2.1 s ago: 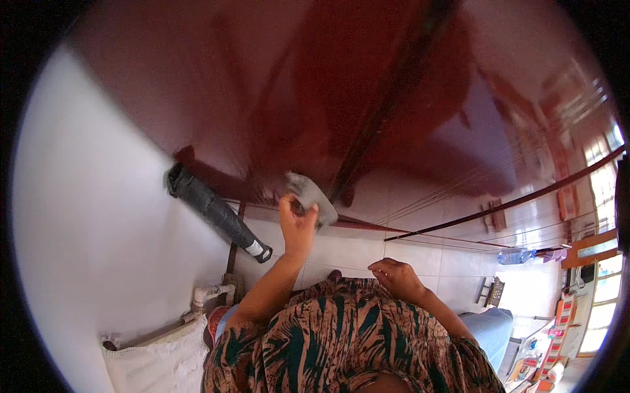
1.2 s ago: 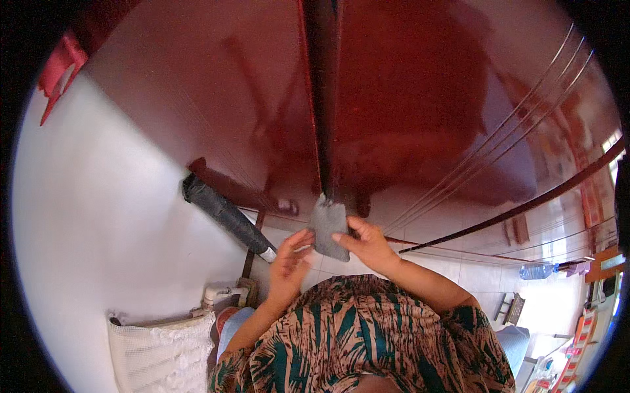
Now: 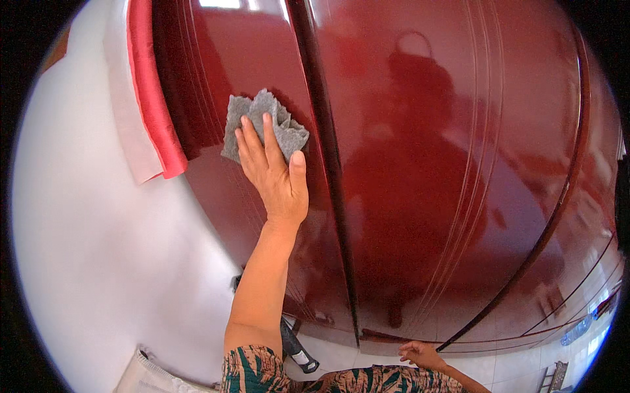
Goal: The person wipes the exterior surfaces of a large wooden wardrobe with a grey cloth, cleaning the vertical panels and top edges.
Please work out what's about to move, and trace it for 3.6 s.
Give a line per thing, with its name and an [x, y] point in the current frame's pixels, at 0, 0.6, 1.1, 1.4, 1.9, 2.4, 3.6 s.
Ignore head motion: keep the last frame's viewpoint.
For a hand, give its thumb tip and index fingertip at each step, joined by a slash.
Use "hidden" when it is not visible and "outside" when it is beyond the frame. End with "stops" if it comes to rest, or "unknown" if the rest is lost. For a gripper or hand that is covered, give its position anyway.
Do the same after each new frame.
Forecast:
grey cloth: [264, 128] [248, 174] [206, 185] [254, 249] [241, 260] [273, 301] [279, 121]
left hand: [298, 152]/[265, 119] [277, 195]/[249, 168] [221, 193]/[197, 187] [273, 254]/[250, 247] [250, 257]/[235, 263] [261, 292]/[270, 290] [317, 150]/[301, 112]
right hand: [401, 352]/[400, 351] [387, 338]/[386, 336] [379, 331]/[377, 330] [371, 331]/[370, 329] [384, 341]/[383, 337] [377, 345]/[376, 340] [387, 348]/[387, 342]

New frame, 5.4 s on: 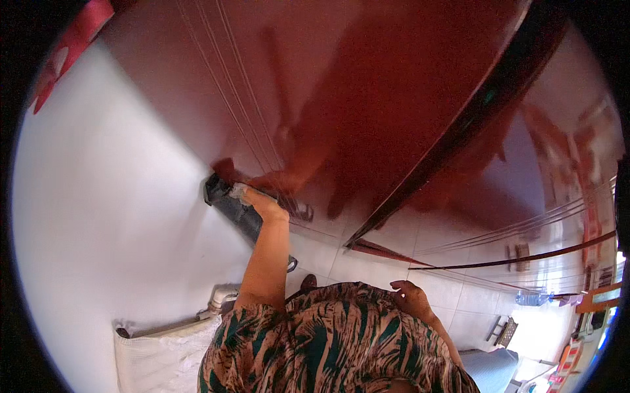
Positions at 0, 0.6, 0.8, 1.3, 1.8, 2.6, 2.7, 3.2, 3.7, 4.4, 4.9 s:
grey cloth: [239, 193] [266, 215] [310, 227] [340, 231] [326, 201] [305, 205] [313, 214] [276, 209] [215, 165] hidden outside
left hand: [244, 187]/[248, 181] [268, 196]/[272, 197] [299, 212]/[306, 214] [323, 218]/[335, 214] [355, 213]/[315, 198] [319, 209]/[298, 206] [308, 213]/[304, 211] [262, 200]/[272, 192] [249, 169]/[213, 159] unknown
right hand: [393, 296]/[392, 285] [395, 308]/[398, 301] [401, 305]/[401, 297] [406, 300]/[406, 292] [402, 295]/[401, 286] [399, 309]/[398, 299] [395, 310]/[395, 300] [384, 307]/[383, 301] [364, 285]/[361, 281] [390, 264]/[388, 251] [408, 261]/[406, 255]

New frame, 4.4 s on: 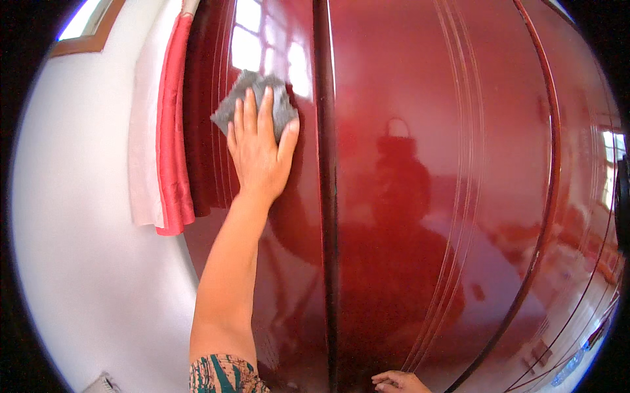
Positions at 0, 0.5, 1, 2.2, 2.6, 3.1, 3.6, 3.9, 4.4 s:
grey cloth: [255, 105] [272, 200] [286, 60] outside [201, 45] [226, 117] [252, 92] [248, 36] [243, 18]
left hand: [294, 125]/[265, 92] [296, 234]/[289, 200] [311, 93]/[299, 57] [234, 4]/outside [204, 54]/[196, 44] [246, 146]/[232, 117] [275, 117]/[258, 88] [270, 44]/[251, 27] [261, 20]/[243, 9]
right hand: [379, 385]/[375, 377] [382, 363]/[377, 357] [316, 316]/[304, 300] [324, 325]/[313, 307] [344, 311]/[333, 298] [344, 262]/[337, 253] [342, 296]/[336, 285] [338, 300]/[330, 288] [330, 327]/[317, 310]

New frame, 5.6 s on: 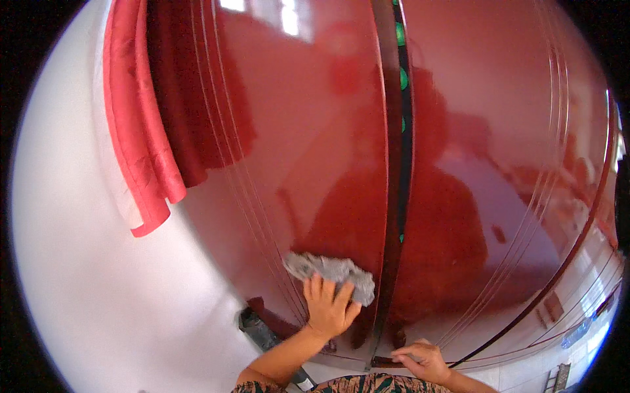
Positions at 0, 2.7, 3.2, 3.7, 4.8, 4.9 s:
grey cloth: [330, 275] [251, 298] [292, 201] [358, 216] [343, 296] [342, 300]
left hand: [361, 302]/[350, 281] [259, 300]/[251, 297] [330, 231]/[292, 197] [389, 254]/[371, 216] [379, 315]/[367, 298] [370, 317]/[354, 301]
right hand: [403, 358]/[398, 352] outside outside outside [341, 300]/[339, 293] [334, 336]/[328, 329]

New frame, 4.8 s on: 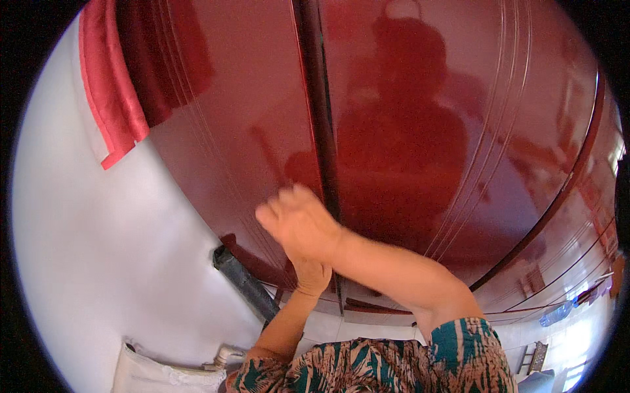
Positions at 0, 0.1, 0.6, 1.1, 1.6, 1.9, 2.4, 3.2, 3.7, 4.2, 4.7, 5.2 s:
grey cloth: [294, 232] [295, 236] [297, 233] [262, 180] [287, 227] [310, 262] [247, 215] [335, 298] [261, 279] [294, 295] [322, 296] [273, 250]
left hand: [332, 253]/[319, 235] [323, 255]/[307, 238] [320, 251]/[301, 232] [294, 202]/[263, 177] [317, 246]/[294, 227] [334, 281]/[316, 262] [271, 224]/[239, 211] [322, 291]/[332, 292] [248, 270]/[257, 266] [283, 285]/[293, 281] [306, 288]/[316, 289] [287, 259]/[270, 247]
right hand: [275, 228]/[271, 220] [274, 267]/[268, 260] [383, 273]/[373, 283] [388, 274]/[377, 281] [382, 303]/[376, 306] [402, 322]/[399, 323] [405, 327]/[402, 329] [393, 332]/[392, 333] [393, 336]/[393, 335] [399, 351]/[398, 348] [402, 336]/[405, 336] [415, 342]/[415, 336]

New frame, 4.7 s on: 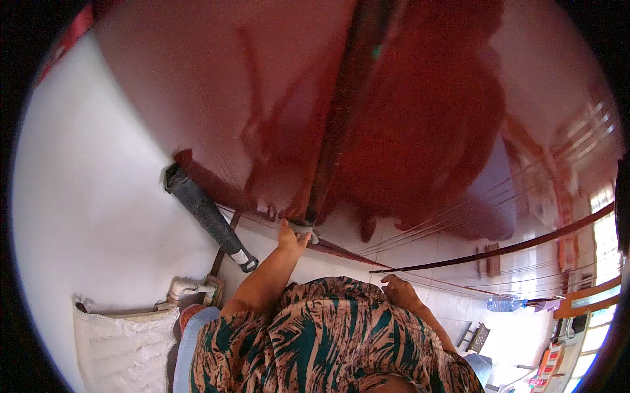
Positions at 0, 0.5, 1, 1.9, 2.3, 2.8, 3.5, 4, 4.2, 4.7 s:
grey cloth: [298, 229] [274, 166] [350, 180] [359, 136] [372, 137] [369, 140] [384, 140] [377, 146] [365, 142] outside
left hand: [282, 217]/[291, 219] [294, 182]/[267, 161] [379, 208]/[362, 178] [383, 165]/[364, 126] [395, 165]/[373, 124] [391, 165]/[365, 124] [403, 161]/[371, 115] [396, 162]/[372, 120] [387, 163]/[361, 121] [429, 4]/outside
right hand: [382, 290]/[384, 290] [390, 297]/[389, 290] [396, 304]/[395, 300] outside [549, 369]/[536, 378] [530, 365]/[532, 368] [515, 370]/[521, 372] [507, 368]/[511, 372] [503, 368]/[510, 353] [469, 297]/[467, 292]

